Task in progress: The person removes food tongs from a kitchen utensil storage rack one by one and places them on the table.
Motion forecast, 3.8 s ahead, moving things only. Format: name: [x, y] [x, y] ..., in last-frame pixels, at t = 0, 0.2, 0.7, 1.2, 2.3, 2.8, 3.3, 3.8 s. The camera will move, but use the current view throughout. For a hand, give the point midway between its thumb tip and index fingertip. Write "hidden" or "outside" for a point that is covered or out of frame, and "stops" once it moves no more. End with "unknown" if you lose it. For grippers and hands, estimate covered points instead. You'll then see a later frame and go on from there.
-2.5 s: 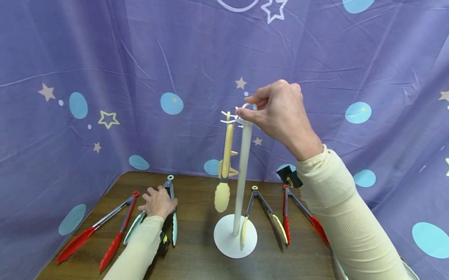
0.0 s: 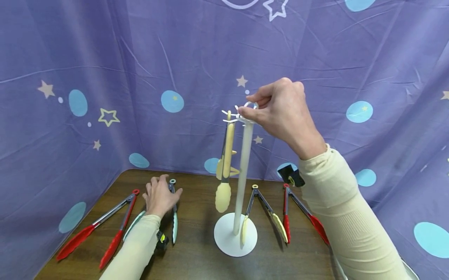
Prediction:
left hand: [169, 182] [171, 178] [180, 171] [188, 161] [201, 155] [210, 155] [215, 155] [222, 155]

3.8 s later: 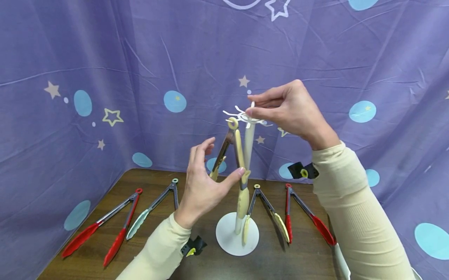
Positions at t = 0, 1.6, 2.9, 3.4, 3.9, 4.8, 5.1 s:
pale yellow tongs: [231, 166] [232, 165] [219, 161] [211, 165] [204, 173] [206, 186] [207, 190]
left hand: [224, 155] [232, 155] [219, 150] [211, 153] [203, 161] [202, 174] [203, 177]

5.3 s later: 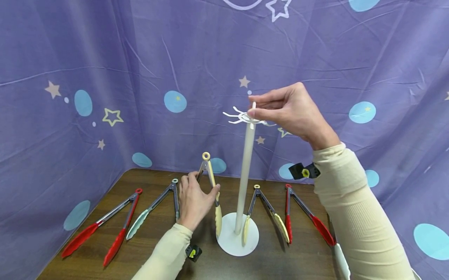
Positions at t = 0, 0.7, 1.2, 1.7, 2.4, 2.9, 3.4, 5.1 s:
pale yellow tongs: [207, 193] [210, 199] [210, 202] [210, 205] [210, 211] stops
left hand: [203, 180] [206, 185] [208, 190] [208, 191] stops

